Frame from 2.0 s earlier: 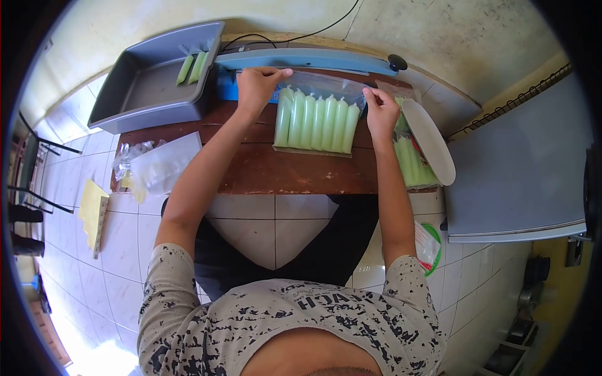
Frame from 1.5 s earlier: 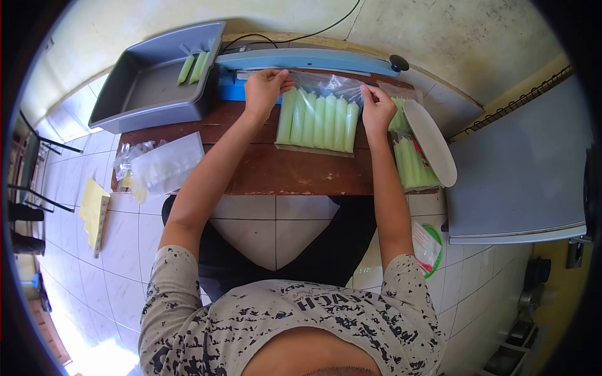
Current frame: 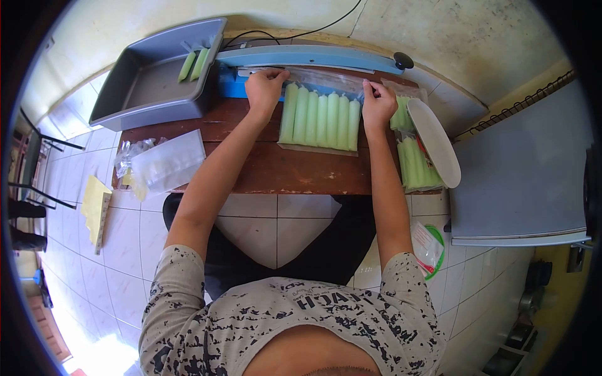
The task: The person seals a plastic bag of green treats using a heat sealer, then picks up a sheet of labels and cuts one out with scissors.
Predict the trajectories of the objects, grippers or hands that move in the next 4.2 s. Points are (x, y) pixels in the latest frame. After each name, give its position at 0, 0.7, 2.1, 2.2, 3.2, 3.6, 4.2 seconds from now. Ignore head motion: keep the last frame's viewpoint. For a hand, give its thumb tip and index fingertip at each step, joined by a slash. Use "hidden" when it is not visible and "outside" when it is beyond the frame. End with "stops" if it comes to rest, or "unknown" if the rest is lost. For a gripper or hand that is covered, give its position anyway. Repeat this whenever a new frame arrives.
left hand: (288, 74)/(282, 74) (288, 68)/(281, 70) (290, 91)/(271, 89) (302, 104)/(285, 98) (297, 97)/(289, 94) (297, 92)/(292, 75) (298, 85)/(294, 67)

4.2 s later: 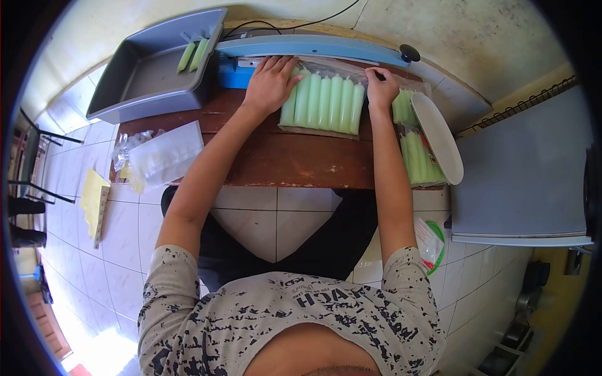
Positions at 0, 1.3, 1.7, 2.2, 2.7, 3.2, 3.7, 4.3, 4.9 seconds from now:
left hand: (300, 76)/(296, 57) (310, 82)/(313, 69) (307, 76)/(308, 63) (303, 72)/(301, 58) (299, 72)/(297, 59) (287, 77)/(282, 65) (299, 97)/(293, 89) (297, 94)/(292, 87) (295, 92)/(291, 86)
right hand: (368, 70)/(371, 70) (325, 80)/(333, 63) (341, 74)/(346, 66) (356, 77)/(360, 71) (369, 79)/(361, 69) (369, 78)/(360, 70) (370, 77)/(360, 70) (364, 70)/(360, 66) (364, 68)/(362, 65)

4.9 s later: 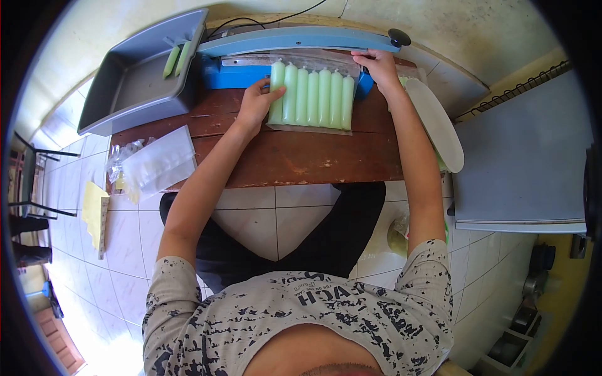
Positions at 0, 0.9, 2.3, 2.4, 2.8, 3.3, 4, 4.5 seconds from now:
left hand: (284, 88)/(280, 82) (283, 90)/(276, 80) (281, 83)/(275, 79) (281, 84)/(274, 80) (280, 82)/(266, 68) (281, 80)/(269, 57) stops
right hand: (355, 58)/(352, 54) (352, 58)/(351, 55) (280, 63)/(285, 49) (286, 61)/(292, 50) (297, 54)/(303, 41) (309, 51)/(315, 40) (341, 53)/(346, 45) (345, 57)/(351, 57)

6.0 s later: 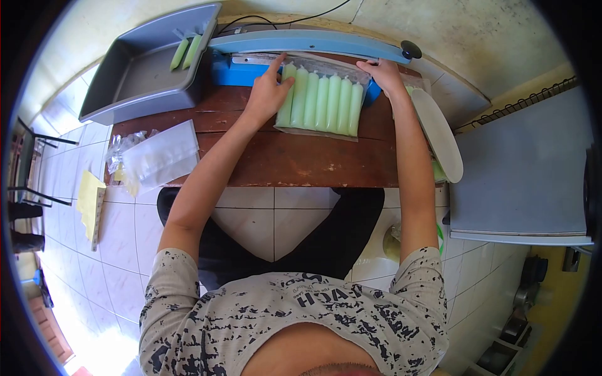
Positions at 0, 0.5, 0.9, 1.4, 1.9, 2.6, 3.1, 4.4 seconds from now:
left hand: (292, 81)/(283, 56) (291, 76)/(283, 55) (290, 71)/(284, 57) (291, 71)/(284, 55) (291, 70)/(283, 56) (291, 71)/(282, 55) (288, 71)/(281, 56) (273, 23)/(274, 17)
right hand: (357, 64)/(364, 59) (357, 63)/(364, 59) (360, 63)/(368, 60) (385, 69)/(391, 76) (358, 79)/(358, 70) (361, 71)/(361, 66) (363, 67)/(362, 68) (363, 66)/(361, 68)

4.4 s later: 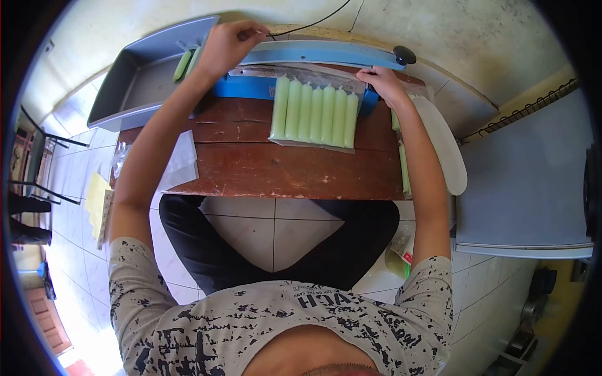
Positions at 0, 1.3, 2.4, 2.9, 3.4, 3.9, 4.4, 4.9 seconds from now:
left hand: (261, 35)/(262, 30) (280, 54)/(286, 58) (279, 65)/(279, 67) (281, 65)/(279, 67) (281, 64)/(280, 67) (280, 64)/(280, 66) (282, 65)/(286, 67) (290, 64)/(299, 66)

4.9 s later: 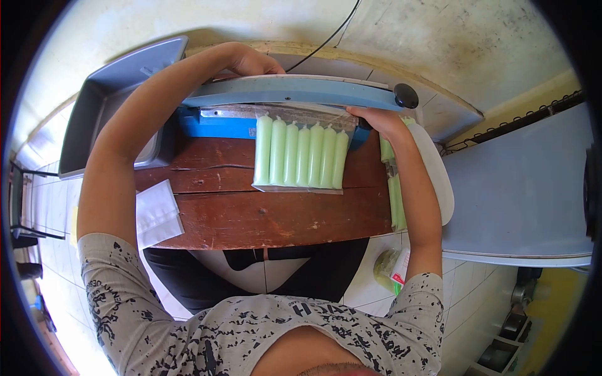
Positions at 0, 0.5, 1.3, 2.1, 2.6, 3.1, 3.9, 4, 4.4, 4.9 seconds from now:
left hand: (269, 98)/(279, 97) (273, 98)/(276, 100) (273, 99)/(280, 101) (272, 97)/(279, 97) (268, 96)/(279, 99) (263, 96)/(281, 102) (261, 94)/(282, 101) (261, 93)/(283, 100) (294, 89)/(306, 92) (353, 94)/(367, 89)
right hand: (347, 108)/(349, 98) (347, 108)/(349, 98) (349, 108)/(352, 98) (441, 100)/(435, 92) (394, 101)/(389, 92) (390, 108)/(384, 98) unknown

